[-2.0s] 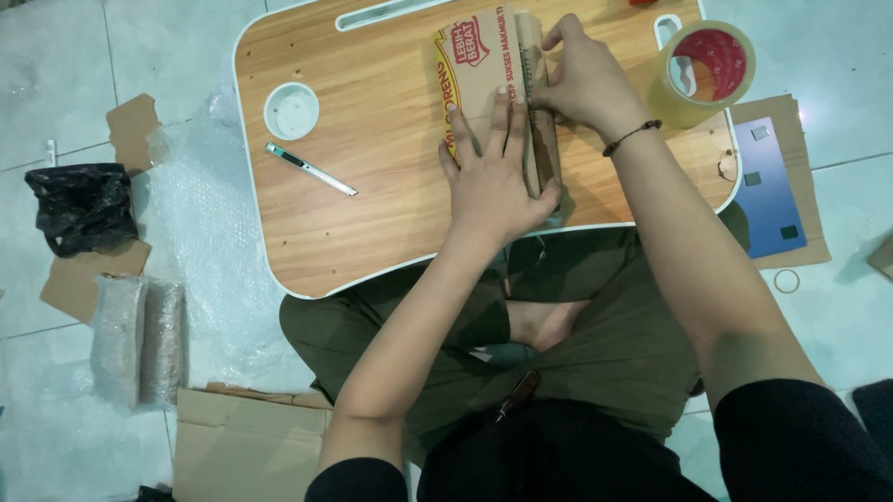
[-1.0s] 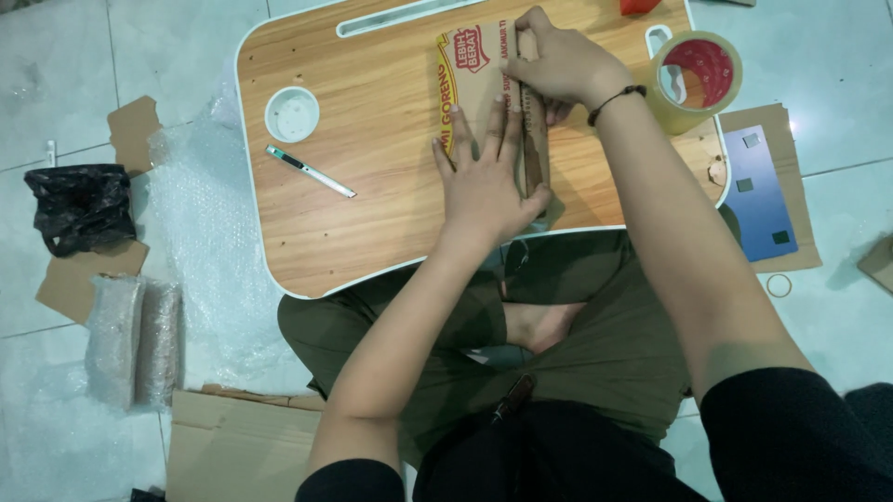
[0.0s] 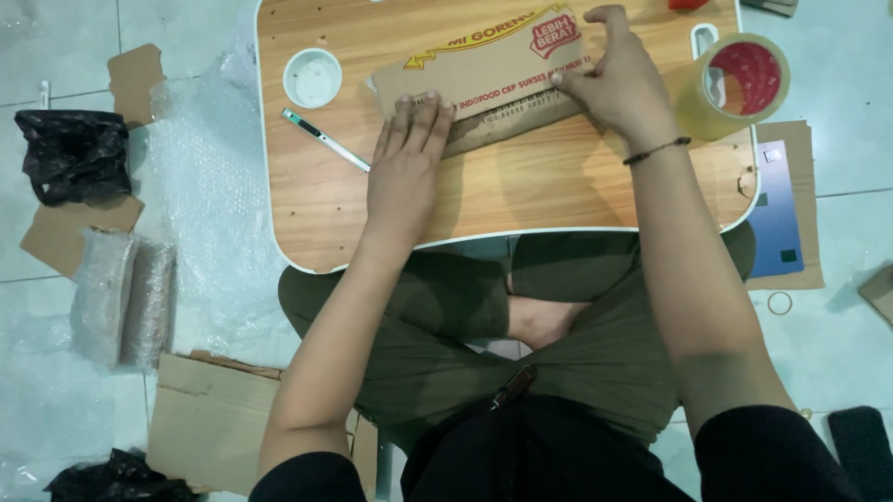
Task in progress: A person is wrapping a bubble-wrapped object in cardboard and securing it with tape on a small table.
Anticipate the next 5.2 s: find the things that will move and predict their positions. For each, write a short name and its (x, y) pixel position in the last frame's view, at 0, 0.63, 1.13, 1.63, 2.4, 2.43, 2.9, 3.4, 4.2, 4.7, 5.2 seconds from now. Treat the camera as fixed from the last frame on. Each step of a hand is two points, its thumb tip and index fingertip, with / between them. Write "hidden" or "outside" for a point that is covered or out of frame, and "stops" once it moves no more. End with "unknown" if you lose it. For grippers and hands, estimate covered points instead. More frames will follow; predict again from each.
printed cardboard folded around a blue bubble-wrapped item: (481, 84) (502, 125) (505, 142) (501, 138) (499, 131) (499, 129) (495, 105) (490, 85) (494, 81) (508, 86) (507, 87)
roll of clear packing tape with red core: (733, 85) (733, 85) (733, 85) (733, 85) (733, 85) (733, 85) (733, 85) (733, 85) (733, 85) (733, 85) (709, 127)
left hand: (443, 151)/(445, 104) (457, 192)/(452, 148) (452, 183)/(451, 157) (455, 181)/(455, 151) (459, 180)/(449, 128) (458, 178)/(446, 124) (398, 63)/outside (493, 187)/(484, 134) (510, 194)/(508, 136) (509, 198)/(504, 139) (565, 183)/(552, 136)
right hand: (564, 79)/(593, 14) (569, 170)/(571, 119) (564, 175)/(569, 129) (557, 175)/(561, 144) (556, 172)/(570, 123) (564, 169)/(572, 119) (583, 31)/(574, 6) (561, 3)/(562, 2) (561, 111)/(560, 42) (570, 128)/(577, 106) (720, 179)/(722, 148)

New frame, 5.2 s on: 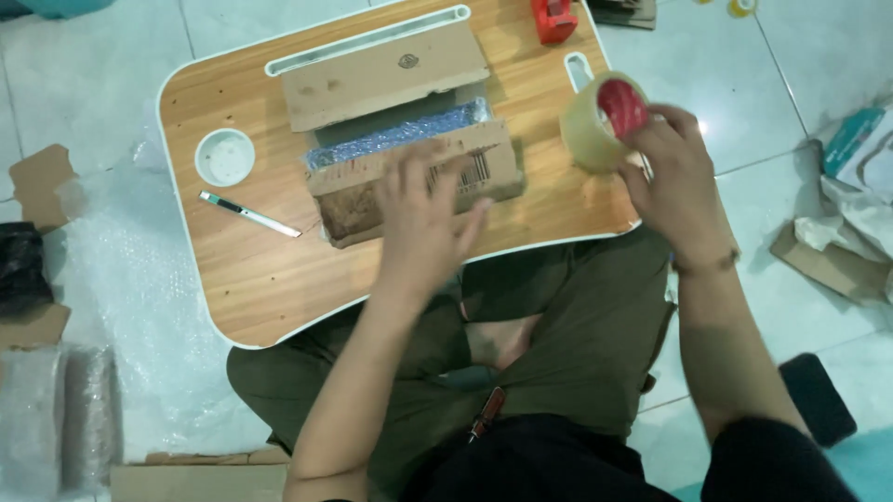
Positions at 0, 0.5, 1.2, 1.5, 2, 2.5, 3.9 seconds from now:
printed cardboard folded around a blue bubble-wrapped item: (402, 132) (402, 132) (402, 132) (402, 132) (402, 132) (402, 132) (468, 159)
roll of clear packing tape with red core: (606, 121) (544, 193) (528, 248) (524, 268) (515, 282) (525, 274) (653, 243)
left hand: (486, 199)/(463, 158) (548, 238)/(528, 188) (496, 226)/(500, 232) (477, 224)/(494, 223) (466, 207)/(480, 218) (465, 206)/(470, 210) (375, 199)/(410, 183)
right hand: (625, 167)/(619, 141) (549, 239)/(561, 225) (514, 291)/(534, 265) (519, 279)/(546, 215) (496, 317)/(499, 246) (524, 288)/(520, 223) (700, 205)/(697, 200)

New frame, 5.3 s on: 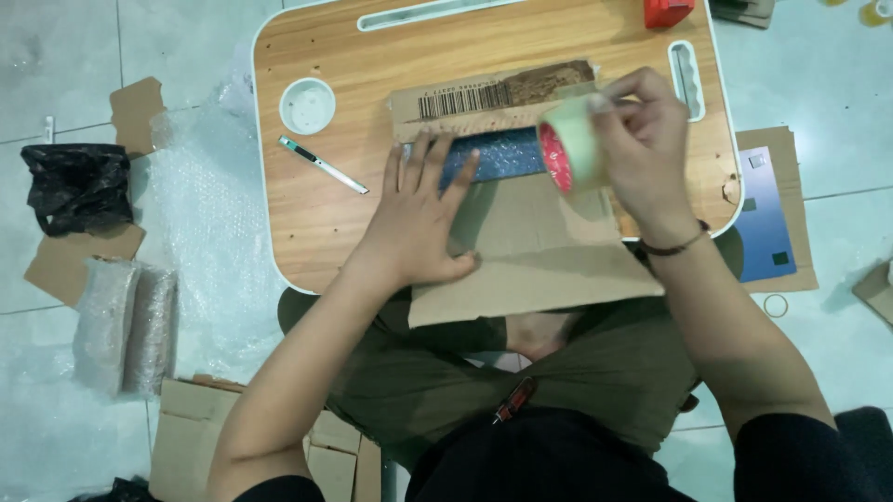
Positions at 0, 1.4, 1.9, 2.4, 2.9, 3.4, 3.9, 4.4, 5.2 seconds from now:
printed cardboard folded around a blue bubble-wrapped item: (516, 188) (511, 197) (518, 197) (516, 200) (512, 202) stops
roll of clear packing tape with red core: (578, 145) (604, 174) (598, 177) (587, 193) (585, 198) (582, 200) (580, 199) (587, 196) (583, 214)
left hand: (474, 256)/(472, 148) (574, 156)/(524, 94) (583, 69)/(583, 67) (562, 96)/(566, 91) (555, 109)/(551, 97) (560, 113)/(562, 86) (556, 119)/(556, 111) (537, 183)/(560, 102) (540, 176)/(571, 111)
right hand: (592, 103)/(600, 101) (610, 98)/(618, 127) (593, 136)/(607, 128) (574, 188)/(601, 117) (576, 180)/(601, 120) (571, 180)/(604, 120) (573, 203)/(609, 141) (582, 205)/(632, 142) (588, 197)/(581, 162)

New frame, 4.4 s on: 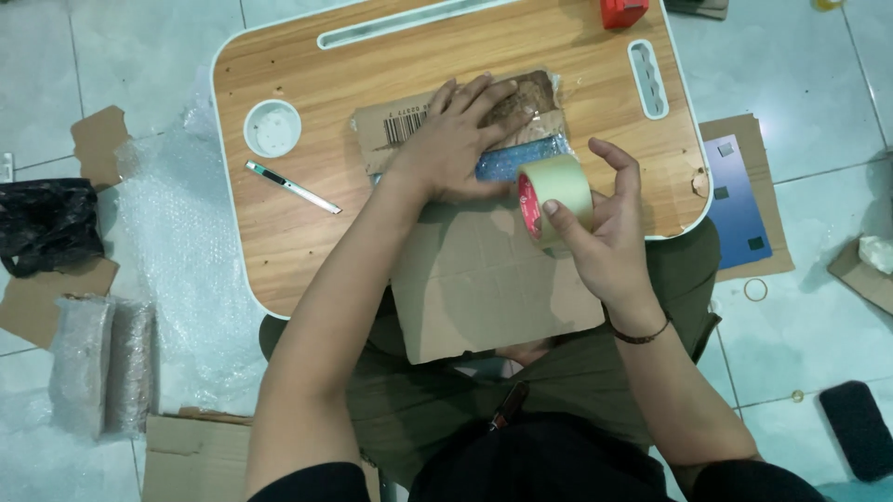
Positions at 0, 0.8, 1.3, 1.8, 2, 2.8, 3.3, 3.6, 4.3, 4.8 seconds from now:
roll of clear packing tape with red core: (555, 199) (556, 216) (557, 211) (569, 221) (567, 219) (564, 213) (575, 215) (575, 219) stops
teal and silver utility knife: (293, 187) (293, 187) (293, 187) (293, 187) (293, 187) (293, 187) (293, 187) (305, 194) (308, 185) (322, 190)
left hand: (511, 189)/(526, 107) (514, 181)/(538, 115) (518, 177)/(547, 127) (516, 178)/(552, 123) (517, 177)/(549, 121) (519, 175)/(538, 128) (491, 159)/(497, 119) (293, 199)/(300, 177) (308, 224)/(319, 195) (324, 223)/(351, 210)
right hand: (551, 208)/(595, 144) (559, 200)/(551, 165) (561, 168)/(544, 174) (569, 181)/(558, 195) (562, 181)/(550, 191) (558, 177)/(544, 145) (569, 176)/(547, 158) (568, 185)/(547, 158) (561, 191)/(543, 164) (564, 191)/(541, 162)

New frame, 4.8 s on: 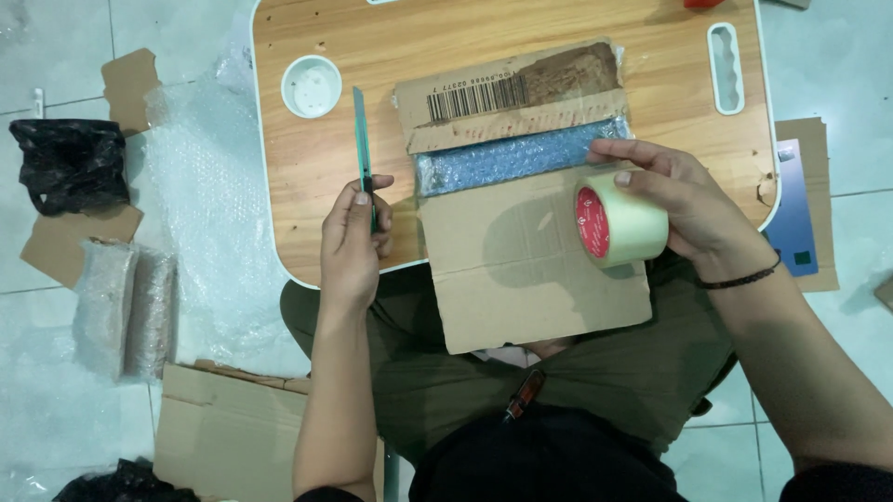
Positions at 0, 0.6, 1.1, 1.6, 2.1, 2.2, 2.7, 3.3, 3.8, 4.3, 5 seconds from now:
roll of clear packing tape with red core: (621, 218) (618, 218) (617, 219) (618, 221) (614, 222) (614, 220) (612, 219) (607, 221) (607, 224) (637, 259) (651, 247)
teal and silver utility knife: (364, 156) (367, 151) (375, 152) (457, 136) (570, 131) (577, 131) (582, 140) (581, 135) (521, 114) (568, 56) (562, 42)
left hand: (362, 192)/(390, 180) (372, 194)/(394, 172) (379, 198)/(402, 173) (431, 173)/(455, 167) (522, 129)/(542, 129) (532, 126)/(552, 131) (554, 134)/(549, 141) (542, 131)/(528, 146) (492, 116)/(499, 111) (572, 119)/(538, 50) (601, 114)/(528, 45)
right hand: (622, 183)/(598, 148) (618, 183)/(596, 150) (618, 183)/(596, 150) (615, 186)/(597, 152) (611, 190)/(594, 160) (609, 191)/(594, 164) (606, 190)/(596, 158) (604, 190)/(596, 158) (600, 196)/(594, 157) (642, 227)/(615, 191) (662, 221)/(650, 173)

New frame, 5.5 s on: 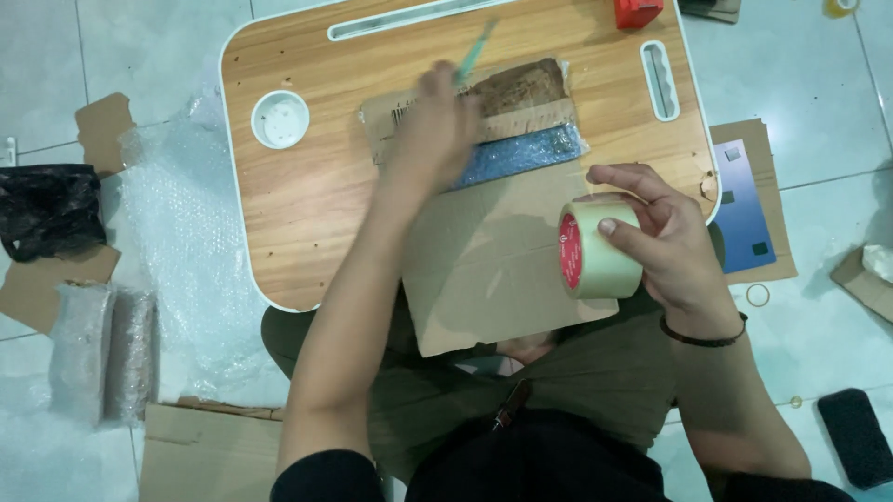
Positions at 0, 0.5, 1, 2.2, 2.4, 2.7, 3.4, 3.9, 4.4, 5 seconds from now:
roll of clear packing tape with red core: (600, 247) (573, 227) (564, 227) (485, 226) (470, 225) (461, 216) (463, 215) (455, 215) (460, 213) (471, 237)
teal and silver utility knife: (469, 63) (315, 182) stops
left hand: (469, 99)/(449, 74) (411, 161)/(417, 132) (491, 135)/(501, 97) (454, 158)/(456, 164) (438, 152)/(441, 158) (436, 137)/(439, 150) (439, 112)/(424, 120) (442, 125)/(447, 119) (420, 187)/(442, 107) (438, 200)/(440, 107)
right hand: (603, 230)/(594, 176) (566, 200)/(565, 154) (560, 197)/(553, 158) (468, 266)/(517, 202) (457, 268)/(498, 193) (454, 270)/(473, 200) (449, 227)/(474, 176) (444, 234)/(466, 177) (451, 239)/(466, 184) (465, 241)/(479, 191)

